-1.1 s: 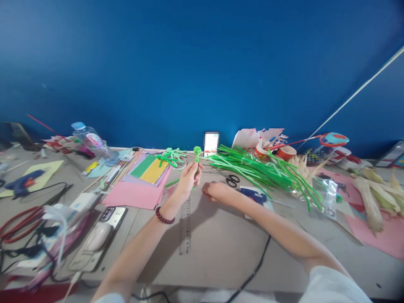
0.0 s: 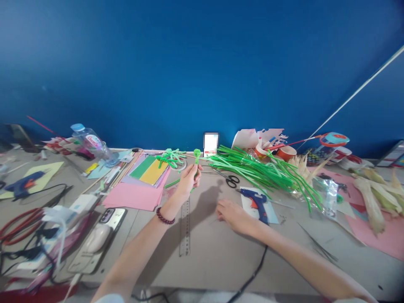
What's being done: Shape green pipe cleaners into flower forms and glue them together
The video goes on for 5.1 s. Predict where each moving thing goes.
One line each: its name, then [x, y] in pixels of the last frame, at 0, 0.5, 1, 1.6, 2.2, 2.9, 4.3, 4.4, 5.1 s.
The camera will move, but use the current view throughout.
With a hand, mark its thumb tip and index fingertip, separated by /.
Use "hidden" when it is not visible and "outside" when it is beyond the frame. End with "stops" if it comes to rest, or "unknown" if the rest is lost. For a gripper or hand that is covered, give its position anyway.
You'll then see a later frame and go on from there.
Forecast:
green pipe cleaner flower: [197, 159] [203, 162] [208, 164] [211, 166] [213, 166] [210, 166] stops
thin floral wire: [217, 219] [220, 173] [214, 174] [217, 171] [217, 171] [217, 170] [219, 170] [219, 171] [215, 170]
left hand: [200, 165]/[201, 171] [205, 168]/[206, 174] [209, 171]/[209, 180] [212, 174]/[212, 181] [214, 175]/[214, 182] [211, 173]/[213, 180] [211, 173]/[212, 179] [212, 174]/[213, 180] [208, 171]/[211, 179]
right hand: [221, 215]/[220, 218] [222, 173]/[222, 173] [220, 173]/[225, 173] [218, 170]/[218, 172] [218, 170]/[218, 172] [227, 162]/[222, 167] [227, 162]/[221, 165] [222, 166]/[220, 167] [217, 171]/[217, 173]

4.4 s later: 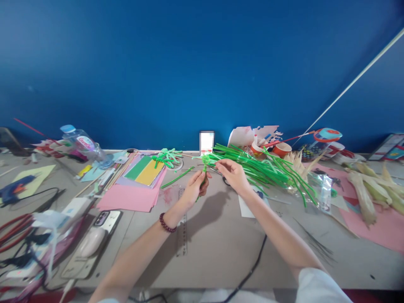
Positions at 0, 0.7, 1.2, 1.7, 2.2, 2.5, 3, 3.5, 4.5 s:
green pipe cleaner flower: [205, 165] [205, 167] [204, 167] [203, 168] [201, 166] [205, 169] [209, 172] stops
right hand: [218, 164]/[215, 166] [212, 170]/[213, 172] [212, 171]/[213, 174] [211, 172]/[212, 175] [220, 163]/[211, 168] [219, 162]/[210, 160] [213, 170]/[209, 164] [213, 170]/[210, 166] [213, 169]/[212, 166]

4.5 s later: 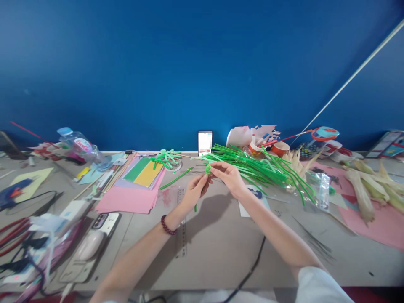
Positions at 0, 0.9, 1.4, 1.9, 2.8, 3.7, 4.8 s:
green pipe cleaner flower: [208, 172] [200, 169] [199, 169] [199, 168] [200, 169] [210, 176] [206, 175]
left hand: [208, 175]/[210, 185] [201, 171]/[202, 181] [201, 172]/[202, 181] [200, 171]/[203, 180] [202, 171]/[203, 179] [214, 179]/[213, 179] [207, 175]/[207, 175]
right hand: [211, 170]/[210, 166] [207, 173]/[210, 178] [208, 171]/[209, 179] [214, 166]/[213, 176] [211, 168]/[209, 179] [213, 171]/[213, 168] [213, 169]/[210, 169]

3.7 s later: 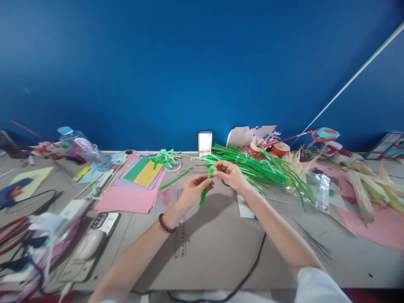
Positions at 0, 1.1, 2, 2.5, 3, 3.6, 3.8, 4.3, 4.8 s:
green pipe cleaner flower: [210, 176] [206, 175] [206, 174] [204, 172] [202, 172] [201, 173] [201, 173] [180, 162] [167, 156]
left hand: [213, 180]/[212, 179] [207, 176]/[206, 176] [207, 177]/[207, 176] [205, 175]/[206, 181] [203, 173]/[201, 175] [203, 174]/[201, 178] [204, 174]/[201, 179] [181, 158]/[181, 162] [167, 152]/[168, 154]
right hand: [213, 171]/[213, 168] [213, 169]/[210, 169] [213, 173]/[212, 175] [211, 173]/[210, 175] [213, 170]/[208, 167] [210, 176]/[209, 179] [210, 176]/[208, 179] [215, 171]/[210, 172] unknown

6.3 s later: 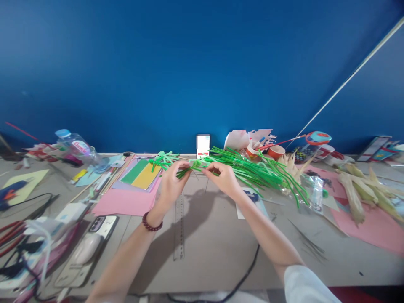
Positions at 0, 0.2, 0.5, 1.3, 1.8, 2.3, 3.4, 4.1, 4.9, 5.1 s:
green pipe cleaner flower: [191, 167] [194, 168] [194, 167] [193, 166] [192, 167] [190, 168] [198, 171] stops
single green pipe cleaner: [205, 169] [206, 169] [206, 169] [205, 170] [198, 175] [196, 174] [209, 178] [211, 192] [203, 174] [200, 175]
left hand: [192, 171]/[191, 165] [193, 173]/[193, 168] [194, 174]/[194, 169] [191, 171]/[192, 168] [191, 169]/[190, 171] [191, 168]/[188, 171] [198, 172]/[197, 172] [199, 173]/[197, 172] [199, 176]/[196, 175] [198, 175]/[196, 176]
right hand: [204, 171]/[206, 175] [203, 171]/[206, 176] [204, 171]/[207, 175] [201, 172]/[202, 175] [196, 176]/[196, 179] [197, 174]/[196, 176] [200, 174]/[200, 171] stops

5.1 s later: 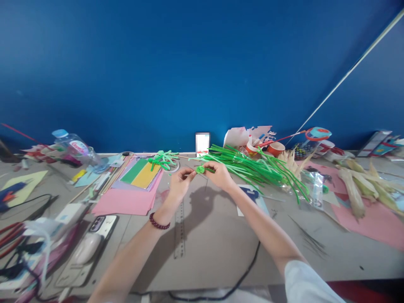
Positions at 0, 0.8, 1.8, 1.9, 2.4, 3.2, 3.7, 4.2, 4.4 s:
green pipe cleaner flower: [199, 171] [187, 169] [187, 168] [186, 169] [195, 170] [198, 170] [198, 170] [193, 169] [195, 169]
single green pipe cleaner: [199, 173] [191, 178] [197, 182] [195, 184] [204, 171] [203, 171] [204, 171] [203, 181] [204, 182]
left hand: [197, 173]/[195, 174] [191, 168]/[187, 170] unknown
right hand: [200, 170]/[200, 171] [195, 180]/[188, 172] [194, 180]/[190, 180] [193, 181]/[189, 182] [200, 168]/[197, 169] [203, 170]/[200, 169] [202, 170]/[201, 172] [199, 173]/[200, 169] [199, 173]/[200, 172]

